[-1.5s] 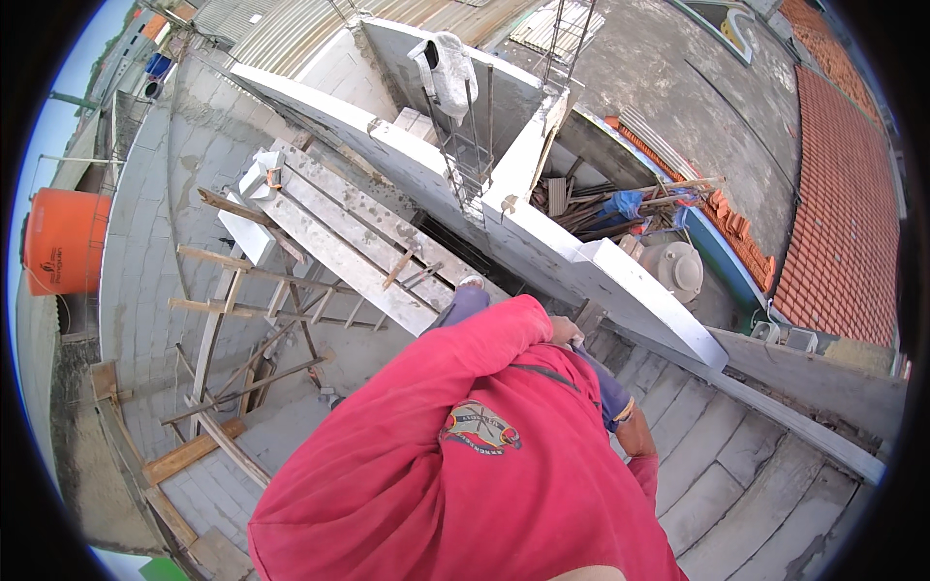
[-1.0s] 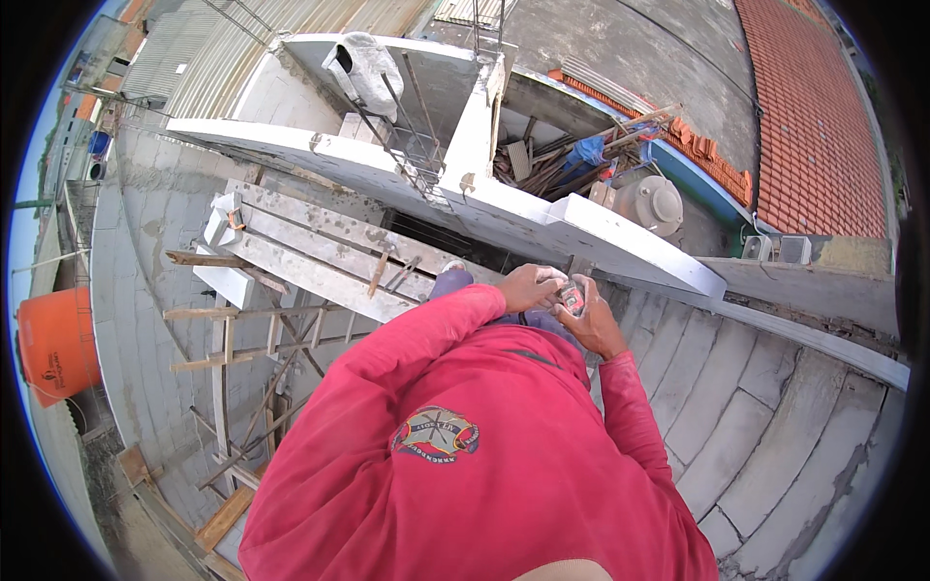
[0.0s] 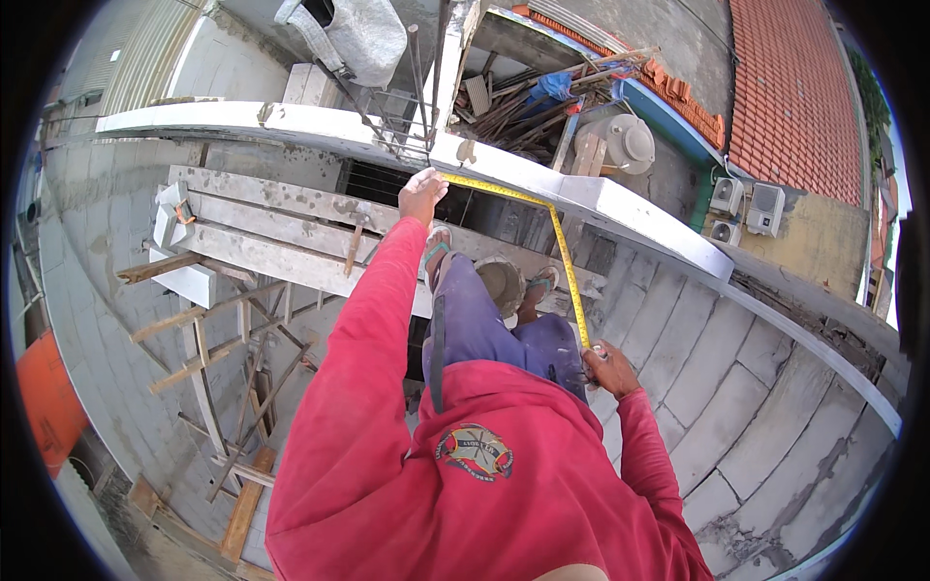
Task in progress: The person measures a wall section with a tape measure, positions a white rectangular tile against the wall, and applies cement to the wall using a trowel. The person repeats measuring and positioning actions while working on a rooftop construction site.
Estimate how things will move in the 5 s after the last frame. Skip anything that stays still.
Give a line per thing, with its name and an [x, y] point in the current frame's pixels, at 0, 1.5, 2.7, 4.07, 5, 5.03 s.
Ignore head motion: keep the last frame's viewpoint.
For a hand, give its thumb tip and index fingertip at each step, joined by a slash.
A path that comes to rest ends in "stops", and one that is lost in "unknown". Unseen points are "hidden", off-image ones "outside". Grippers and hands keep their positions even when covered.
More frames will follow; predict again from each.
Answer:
tape measure with yellow blade: [596, 363] [550, 329] [552, 331] [556, 339] [549, 330] [548, 328]
left hand: [436, 176]/[433, 169] [424, 138]/[422, 137] [423, 137]/[421, 138] [428, 139]/[427, 137] [421, 130]/[424, 134] [421, 130]/[424, 134]
right hand: [587, 352]/[586, 350] [570, 305]/[550, 313] [571, 308]/[554, 315] [571, 316]/[556, 325] [567, 307]/[548, 313] [567, 307]/[547, 313]

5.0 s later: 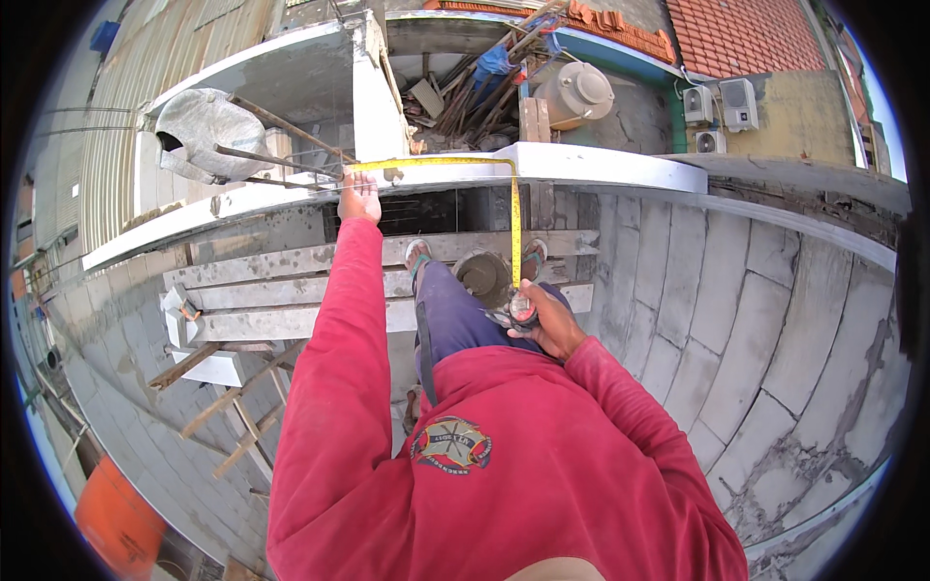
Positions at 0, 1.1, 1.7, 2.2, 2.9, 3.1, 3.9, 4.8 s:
tape measure with yellow blade: [522, 308] [517, 309] [519, 308] [520, 309] [517, 310] [516, 309] [515, 315] [503, 309]
left hand: [344, 169]/[351, 170] [343, 171]/[344, 170] [341, 170]/[347, 171] [341, 169]/[348, 171] [340, 170]/[347, 171] [340, 170]/[344, 170] [351, 188]/[355, 189] [351, 184]/[353, 186]
right hand: [526, 283]/[511, 295] [524, 282]/[511, 291] [525, 282]/[511, 289] [526, 283]/[512, 290] [526, 282]/[512, 290] [525, 283]/[515, 294] [515, 291]/[508, 300] [506, 282]/[498, 291]

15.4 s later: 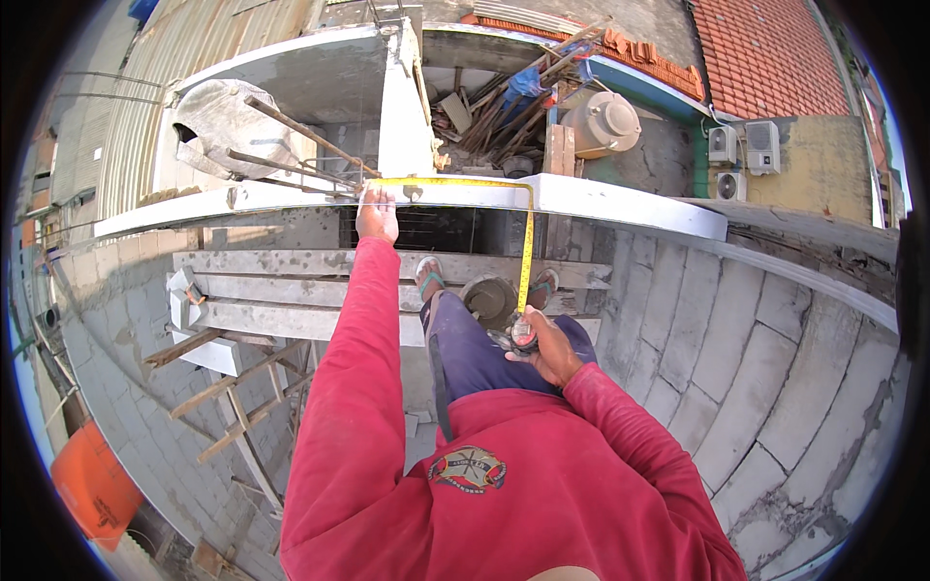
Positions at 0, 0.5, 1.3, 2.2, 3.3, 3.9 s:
left hand: [368, 188]/[369, 184] [371, 189]/[372, 183] [369, 186]/[369, 181] [365, 186]/[366, 182] [372, 187]/[373, 183] [385, 194]/[386, 192]

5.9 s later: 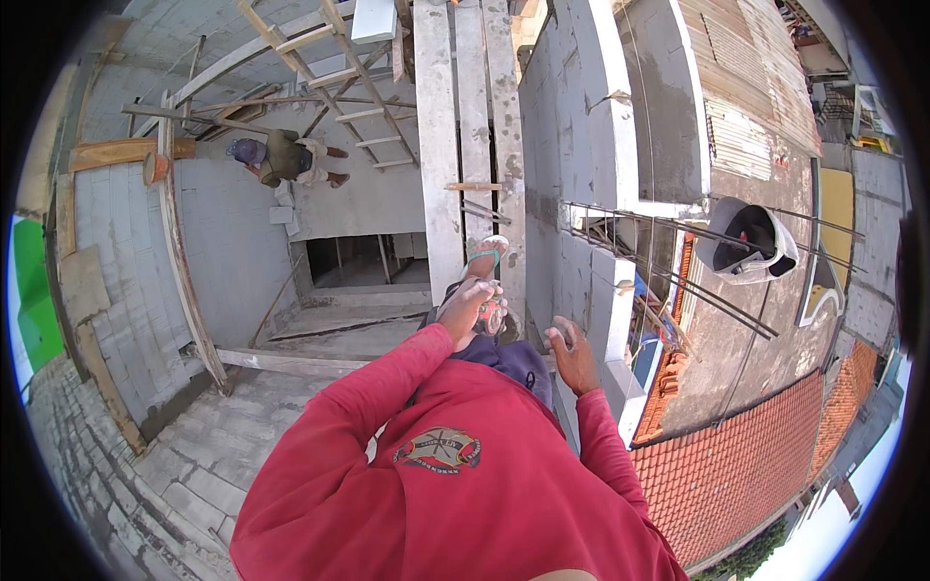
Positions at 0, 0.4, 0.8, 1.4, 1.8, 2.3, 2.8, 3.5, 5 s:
tape measure with yellow blade: [491, 309] [375, 265] [382, 268] [419, 42] [357, 22] [384, 15] [405, 21] [407, 22] [398, 37]
left hand: [490, 290]/[498, 292] [369, 248]/[378, 249] [376, 250]/[384, 248] [433, 37]/[427, 42] [370, 39]/[367, 46] [390, 11]/[384, 18] [411, 18]/[407, 23] [414, 19]/[410, 25] [404, 26]/[411, 34]
right hand: [554, 333]/[556, 324] [579, 290]/[584, 284] [575, 203]/[574, 199] [431, 30]/[440, 36] outside [498, 17]/[504, 18] [488, 24]/[490, 23] [490, 18]/[490, 17] outside

